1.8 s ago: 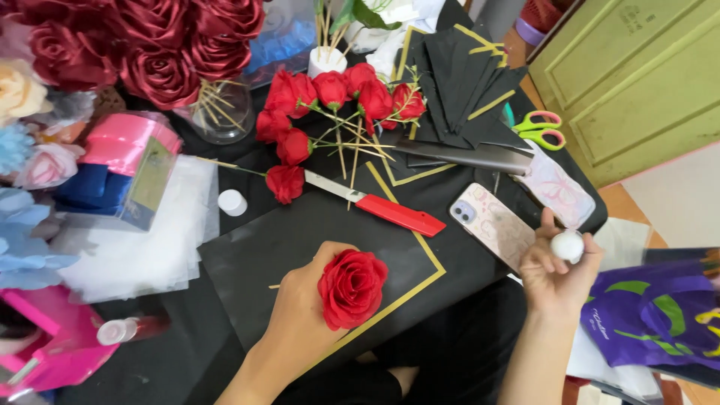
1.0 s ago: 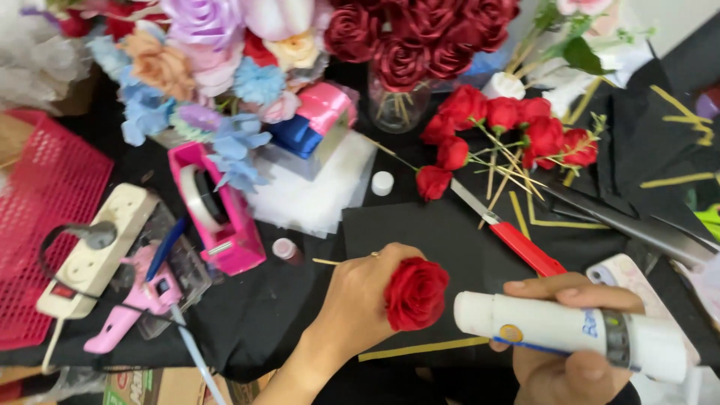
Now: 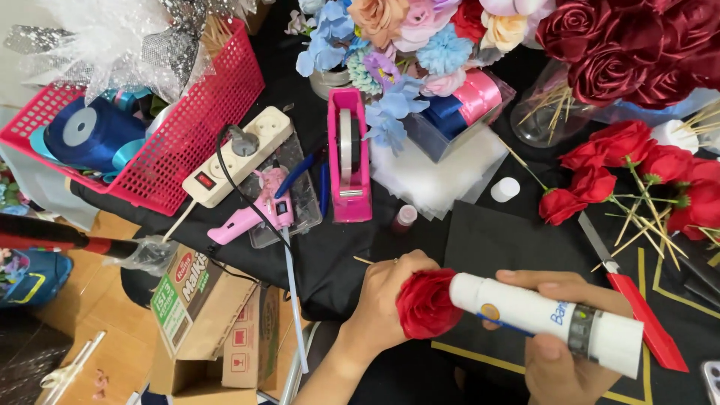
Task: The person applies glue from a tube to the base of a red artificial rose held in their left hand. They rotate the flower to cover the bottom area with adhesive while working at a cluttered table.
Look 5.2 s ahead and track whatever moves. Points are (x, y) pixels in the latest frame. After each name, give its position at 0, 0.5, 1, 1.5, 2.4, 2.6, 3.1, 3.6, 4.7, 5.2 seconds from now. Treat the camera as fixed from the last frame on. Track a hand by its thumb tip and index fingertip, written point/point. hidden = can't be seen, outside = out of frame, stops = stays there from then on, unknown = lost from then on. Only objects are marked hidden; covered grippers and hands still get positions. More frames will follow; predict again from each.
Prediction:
red artificial rose on a wooden stick: (428, 304) (435, 312) (437, 309) (653, 345) (562, 342) (504, 313) (446, 286) (431, 290) (605, 340) (613, 370)
white glue tube with blue label: (546, 318) (551, 322) (595, 339) outside outside (715, 391) (579, 352) (515, 349) outside outside
left hand: (455, 293)/(438, 272) (453, 293)/(449, 273) (463, 297)/(453, 273) (682, 357)/(664, 313) (576, 353)/(578, 323) (509, 322)/(518, 288) (471, 291)/(454, 259) (435, 273)/(439, 257) (616, 373)/(611, 306) (625, 391)/(631, 345)
right hand: (546, 331)/(549, 289) (552, 343)/(556, 290) (605, 350)/(600, 310) outside outside outside/(707, 366) (591, 362)/(573, 318) (515, 376)/(512, 323) outside outside

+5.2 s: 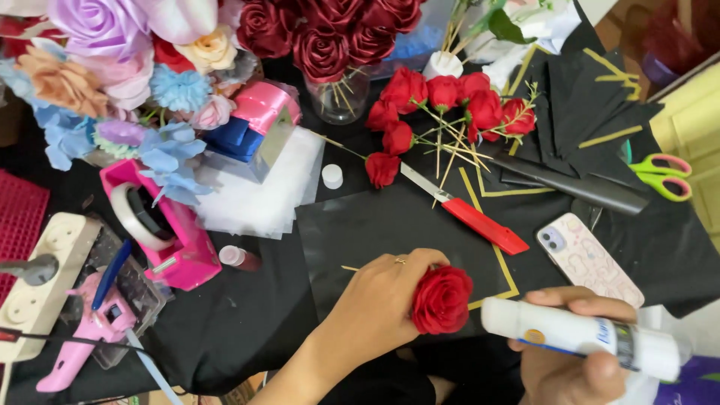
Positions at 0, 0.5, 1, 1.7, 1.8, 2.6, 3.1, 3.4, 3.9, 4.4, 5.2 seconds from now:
red artificial rose on a wooden stick: (440, 299) (440, 315) (439, 311) (439, 308) (433, 305) (423, 280) (427, 284) stops
white glue tube with blue label: (579, 335) (524, 337) (556, 327) (550, 309) (540, 319) (560, 316) (545, 322) (504, 344) (494, 338) (523, 338) (516, 312)
left hand: (456, 311)/(443, 270) (447, 327)/(456, 295) (429, 308)/(439, 290) (440, 303)/(435, 291) (409, 300)/(429, 287) (413, 295)/(411, 226) (412, 299)/(427, 264) (416, 299)/(429, 272) (409, 295)/(422, 272) (408, 295)/(419, 275) (425, 289)/(418, 270)
right hand: (605, 356)/(574, 309) (540, 363)/(524, 313) (561, 341)/(564, 303) (551, 312)/(556, 287) (546, 334)/(545, 297) (576, 322)/(561, 292) (562, 334)/(547, 299) (510, 367)/(502, 321) (494, 354)/(493, 315) (534, 349)/(523, 313) (527, 322)/(520, 291)

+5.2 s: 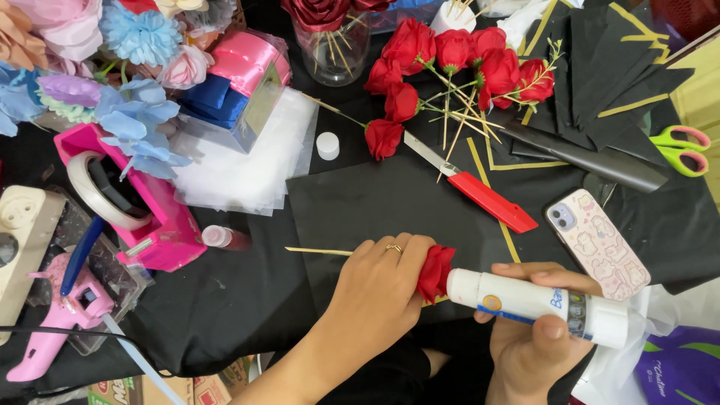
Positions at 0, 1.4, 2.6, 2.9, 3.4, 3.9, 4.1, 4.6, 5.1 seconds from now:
red artificial rose on a wooden stick: (434, 272) (441, 271) (444, 277) (441, 301) (438, 289) (438, 280) (439, 279) (437, 270) (434, 270)
white glue tube with blue label: (537, 305) (511, 321) (521, 320) (518, 296) (505, 309) (582, 329) (546, 334) (509, 337) (539, 336)
left hand: (430, 273)/(424, 254) (438, 271)/(428, 271) (433, 279)/(428, 278) (415, 297)/(433, 272) (420, 292)/(434, 270) (410, 284)/(428, 264) (412, 281)/(431, 259) (425, 273)/(427, 254) (431, 275)/(426, 248)
right hand: (553, 320)/(540, 281) (501, 338)/(511, 293) (511, 336)/(513, 292) (506, 301)/(516, 270) (490, 319)/(499, 282) (602, 340)/(574, 302) (561, 353)/(540, 307) (504, 351)/(510, 311) (553, 352)/(541, 311)

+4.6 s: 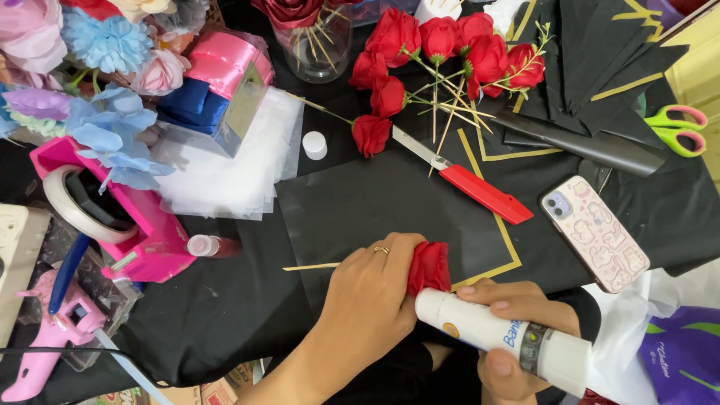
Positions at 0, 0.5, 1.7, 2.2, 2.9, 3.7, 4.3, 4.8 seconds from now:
red artificial rose on a wooden stick: (429, 269) (425, 269) (423, 266) (438, 297) (436, 309) (438, 296) (441, 297) (436, 301)
white glue tube with blue label: (502, 337) (533, 335) (536, 307) (615, 330) (569, 329) (599, 353) (564, 332) (549, 356)
left hand: (416, 273)/(418, 253) (422, 275)/(416, 248) (444, 285)/(428, 245) (451, 324)/(442, 234) (458, 318)/(444, 282) (449, 299)/(451, 261) (455, 300)/(457, 267) (451, 310)/(440, 275)
right hand: (497, 353)/(503, 310) (547, 352)/(535, 308) (544, 318)/(541, 282) (659, 352)/(608, 293) (586, 346)/(573, 296) (629, 377)/(599, 324) (569, 345)/(568, 304) (552, 377)/(545, 330)

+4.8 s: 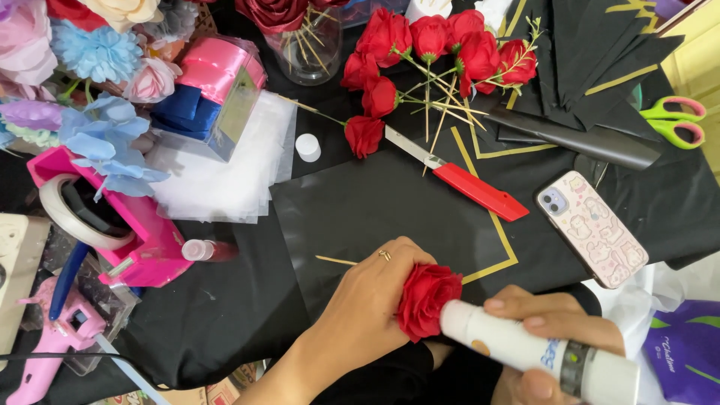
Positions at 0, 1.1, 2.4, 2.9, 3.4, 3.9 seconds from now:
red artificial rose on a wooden stick: (426, 301) (431, 312) (433, 321) (404, 267) (391, 237) (392, 242)
white glue tube with blue label: (538, 354) (556, 367) (580, 342) (651, 262) (656, 221) (554, 164)
left hand: (443, 310)/(431, 275) (433, 284)/(430, 283) (446, 315)/(445, 285) (395, 281)/(400, 241) (376, 249)/(378, 229) (359, 254)/(375, 206)
right hand: (540, 376)/(535, 329) (564, 389)/(552, 341) (597, 369)/(578, 306) (672, 270)/(660, 244) (624, 246)/(652, 214) (517, 173)/(561, 156)

